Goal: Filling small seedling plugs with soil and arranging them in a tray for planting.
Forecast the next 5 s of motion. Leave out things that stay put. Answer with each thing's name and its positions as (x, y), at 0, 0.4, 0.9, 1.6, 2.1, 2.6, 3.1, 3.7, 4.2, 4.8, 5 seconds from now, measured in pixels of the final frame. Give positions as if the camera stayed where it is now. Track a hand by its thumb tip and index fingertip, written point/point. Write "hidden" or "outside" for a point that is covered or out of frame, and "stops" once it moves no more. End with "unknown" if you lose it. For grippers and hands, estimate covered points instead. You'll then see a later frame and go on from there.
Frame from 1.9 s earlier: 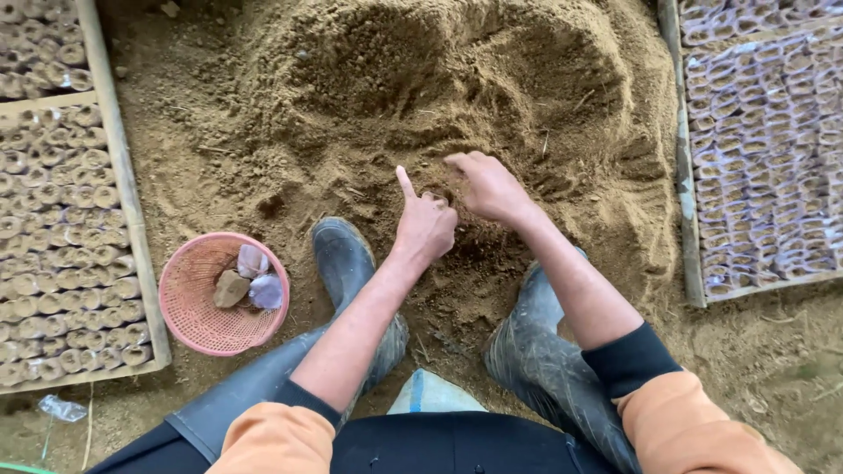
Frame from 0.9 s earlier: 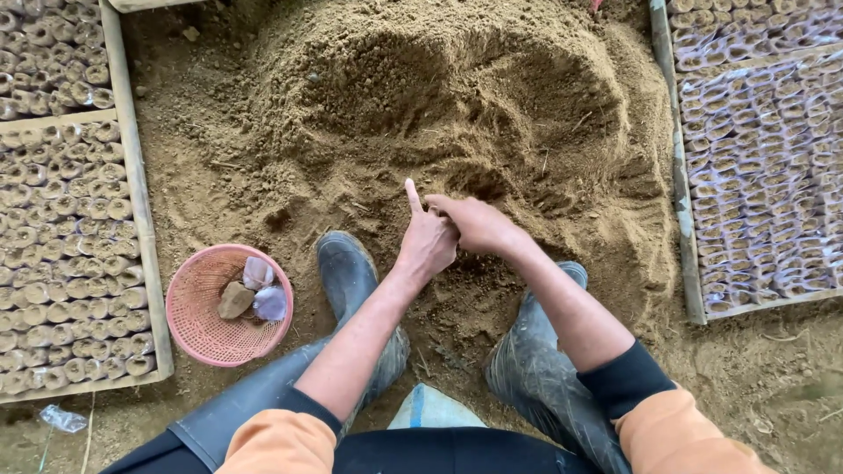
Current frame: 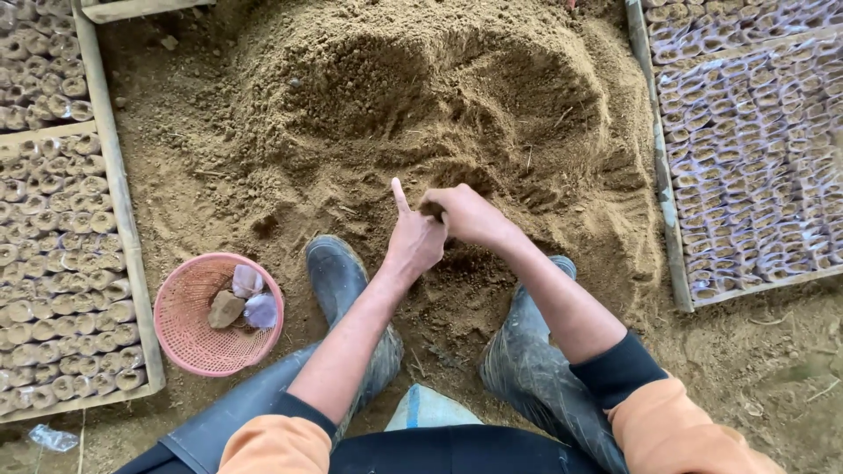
right hand: (444, 222)/(421, 211) (451, 226)/(410, 192) (461, 223)/(449, 197) (449, 223)/(421, 190) (462, 237)/(458, 191) (448, 218)/(429, 193) (469, 218)/(456, 184) (448, 218)/(425, 202) (459, 236)/(450, 184) (442, 216)/(423, 209) (446, 220)/(424, 204)

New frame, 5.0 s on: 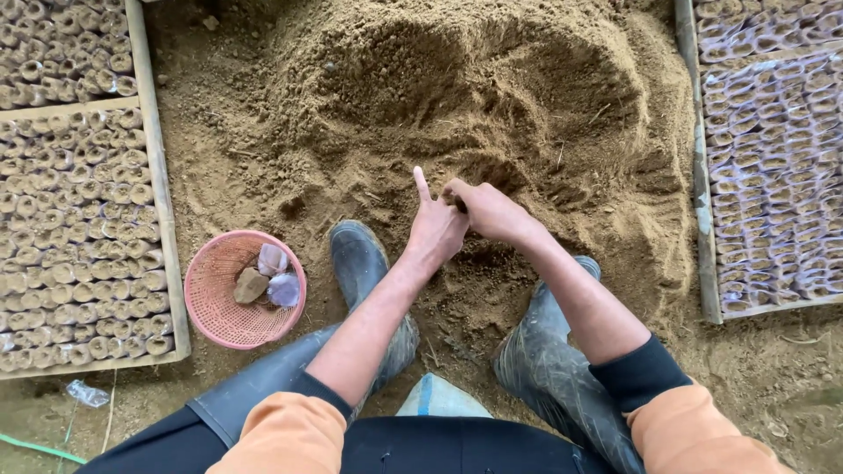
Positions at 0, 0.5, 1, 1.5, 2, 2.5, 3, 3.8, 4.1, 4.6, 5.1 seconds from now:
right hand: (467, 217)/(447, 199) (465, 228)/(470, 183) (465, 218)/(442, 199) (477, 234)/(468, 180) (467, 214)/(450, 189) (477, 202)/(465, 174) (466, 202)/(451, 183) (475, 230)/(469, 191) (480, 210)/(473, 194) (477, 212)/(441, 185) (488, 219)/(478, 206)

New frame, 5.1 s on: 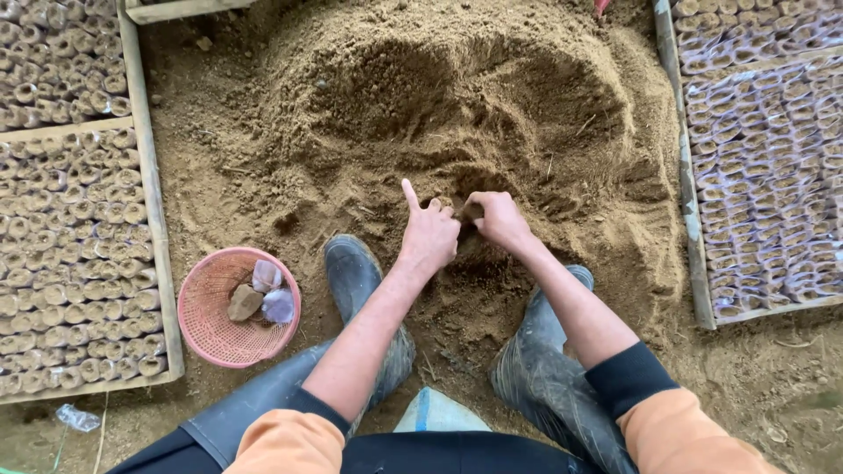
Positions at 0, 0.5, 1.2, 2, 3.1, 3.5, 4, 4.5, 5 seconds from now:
small plastic seedling plug with soil: (443, 205) (439, 210) (443, 207) (449, 217) (444, 205) (444, 198) (444, 204) (452, 200) (455, 194)
left hand: (447, 238)/(447, 225) (452, 230)/(449, 219) (446, 238)/(447, 226) (456, 244)/(454, 236) (463, 233)/(466, 188) (461, 217)/(464, 188) (457, 221)/(462, 197) (463, 216)/(470, 192) (458, 213)/(462, 186)
right hand: (477, 225)/(467, 212) (469, 227)/(424, 193) (466, 220)/(458, 200) (467, 220)/(450, 210) (467, 207)/(457, 202) (468, 204)/(463, 199) (473, 206)/(436, 196) (476, 206)/(447, 192) (463, 198)/(462, 194)

